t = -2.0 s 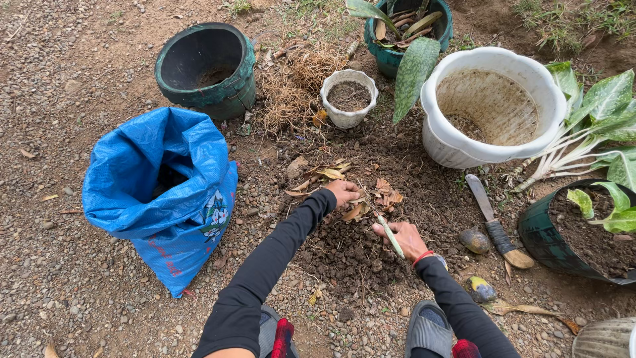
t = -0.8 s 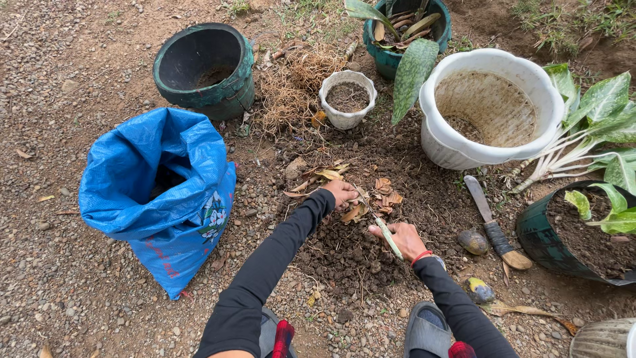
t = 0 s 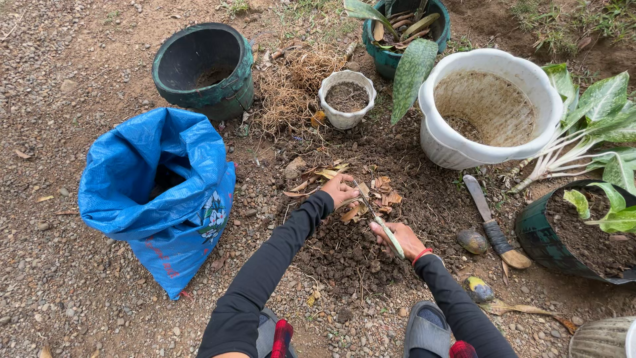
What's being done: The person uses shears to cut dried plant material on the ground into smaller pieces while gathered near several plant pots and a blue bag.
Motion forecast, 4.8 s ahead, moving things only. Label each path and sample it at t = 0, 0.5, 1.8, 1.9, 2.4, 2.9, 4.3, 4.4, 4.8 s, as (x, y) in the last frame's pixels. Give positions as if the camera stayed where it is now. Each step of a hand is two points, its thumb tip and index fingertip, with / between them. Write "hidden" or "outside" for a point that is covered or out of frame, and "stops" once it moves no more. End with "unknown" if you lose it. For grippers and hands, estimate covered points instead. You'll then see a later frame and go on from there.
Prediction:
left hand: (356, 192)/(352, 181) (355, 194)/(352, 197) (355, 182)/(360, 190) (355, 186)/(361, 192) (345, 194)/(346, 191) (359, 191)/(358, 189) (354, 183)/(353, 180) (352, 187)/(352, 183) (352, 192)/(352, 190)

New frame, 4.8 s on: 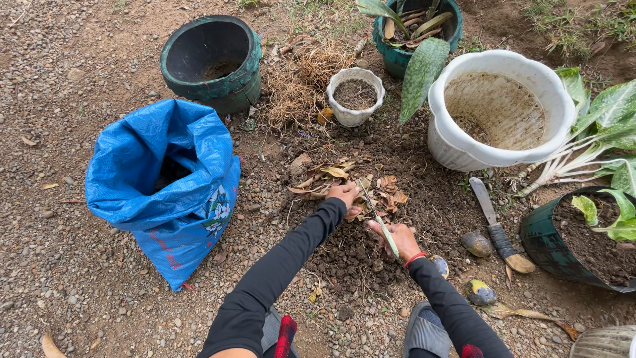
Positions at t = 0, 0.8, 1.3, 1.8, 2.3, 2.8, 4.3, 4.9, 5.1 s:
left hand: (358, 190)/(357, 189) (364, 190)/(366, 191) (364, 193)/(364, 191) (361, 183)/(363, 179) (361, 192)/(361, 189) (363, 191)/(365, 189) (359, 182)/(363, 175) (361, 192)/(363, 188) (359, 189)/(360, 187)

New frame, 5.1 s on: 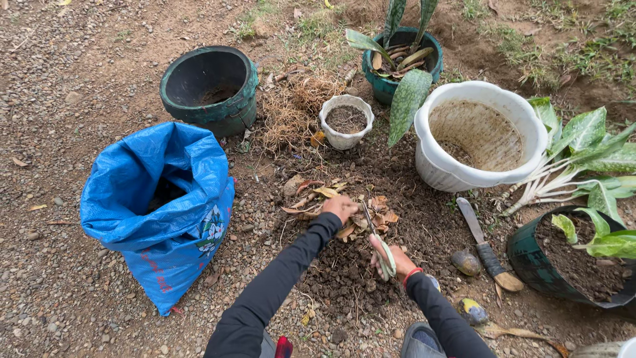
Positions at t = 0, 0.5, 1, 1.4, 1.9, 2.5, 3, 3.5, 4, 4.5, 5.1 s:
shears with pale green handles: (376, 238) (375, 233) (375, 228) (376, 228) (381, 227) (381, 227) (382, 226) (372, 240) stops
bunch of dried brown leaves: (356, 210) (329, 195) (333, 192) (332, 190) (336, 193) (325, 196) (337, 212) (345, 207) stops
left hand: (351, 205)/(353, 203) (332, 211)/(335, 186) (329, 208)/(327, 200) (320, 211)/(325, 200) (338, 208)/(342, 202) (341, 191)/(337, 184) (345, 224)/(340, 217) (345, 205)/(344, 206) (345, 205)/(342, 206) (349, 208)/(342, 204) (352, 210)/(340, 192)
right hand: (374, 239)/(376, 264) (369, 235)/(374, 257) (370, 230)/(374, 249) (374, 230)/(376, 250) (376, 229)/(377, 248) (376, 229)/(376, 248) (377, 230)/(376, 247) (371, 242)/(368, 263) (368, 245)/(371, 266) (368, 244)/(373, 265) (368, 240)/(379, 259)

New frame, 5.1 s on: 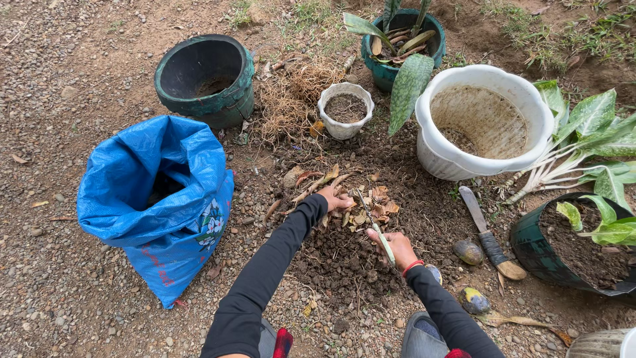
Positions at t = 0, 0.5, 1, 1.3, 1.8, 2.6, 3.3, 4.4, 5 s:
shears with pale green handles: (377, 231) (369, 233) (374, 234) (378, 232) (373, 232) (378, 230) (375, 203) (378, 189) (373, 204)
bunch of dried brown leaves: (347, 202) (347, 205) (349, 205) (345, 200) (347, 204) (348, 201) (360, 206) (358, 212) (351, 214)
left hand: (354, 203)/(341, 185) (352, 201)/(349, 196) (349, 205)/(348, 203) (345, 201)/(346, 199) (350, 203)/(342, 197) (356, 194)/(350, 190) (368, 198)/(364, 203) (367, 205)/(364, 206) (351, 214)/(351, 211)
right hand: (371, 233)/(382, 252) (366, 235)/(371, 256) (369, 237)/(377, 259) (377, 233)/(382, 259) (368, 235)/(377, 255) (372, 234)/(378, 254) (365, 214)/(362, 218) (366, 204)/(368, 204) (366, 218)/(366, 217)

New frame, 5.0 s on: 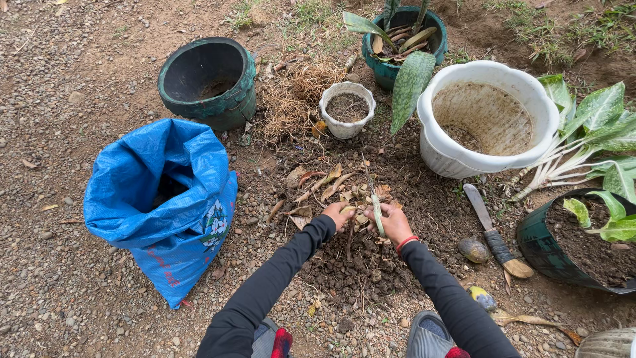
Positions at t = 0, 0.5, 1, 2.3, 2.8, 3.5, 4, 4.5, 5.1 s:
shears with pale green handles: (375, 200) (373, 221) (372, 226) (370, 229) (374, 229) (372, 231) (373, 234) (371, 227) (373, 228)
bunch of dried brown leaves: (353, 211) (342, 201) (350, 202) (352, 200) (354, 201) (350, 202) stops
left hand: (353, 211)/(353, 207) (345, 180)/(342, 173) (347, 195)/(348, 201) (351, 195)/(348, 195) (356, 204)/(350, 200) (349, 200)/(350, 204) (349, 206)/(349, 207) (346, 197)/(352, 197) (354, 197)/(357, 201)
right hand: (367, 214)/(367, 214) (372, 226)/(368, 240) (368, 229)/(369, 244) (366, 233)/(367, 249) (369, 234)/(375, 246) (369, 234)/(373, 255) (369, 238)/(378, 255) (377, 228)/(371, 250) (373, 231)/(376, 254)

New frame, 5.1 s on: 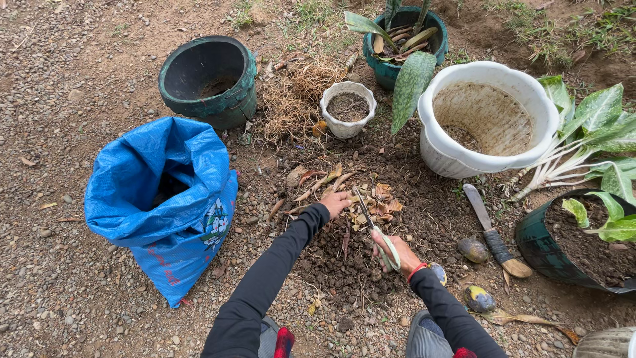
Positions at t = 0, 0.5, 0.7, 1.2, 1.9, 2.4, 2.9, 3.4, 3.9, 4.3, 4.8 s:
bunch of dried brown leaves: (351, 203) (355, 208) (355, 207) (355, 206) (351, 202) (349, 203) (351, 203) (348, 202) (349, 219) (349, 201) (342, 201)
left hand: (357, 199)/(360, 203) (355, 208)/(357, 208) (354, 209)/(356, 210) (355, 202)/(352, 207) (354, 194)/(356, 191) (353, 199)/(353, 190) (347, 199)/(338, 192) (349, 202)/(348, 198) (350, 226)/(340, 223) (352, 208)/(347, 196) (346, 209)/(339, 199)

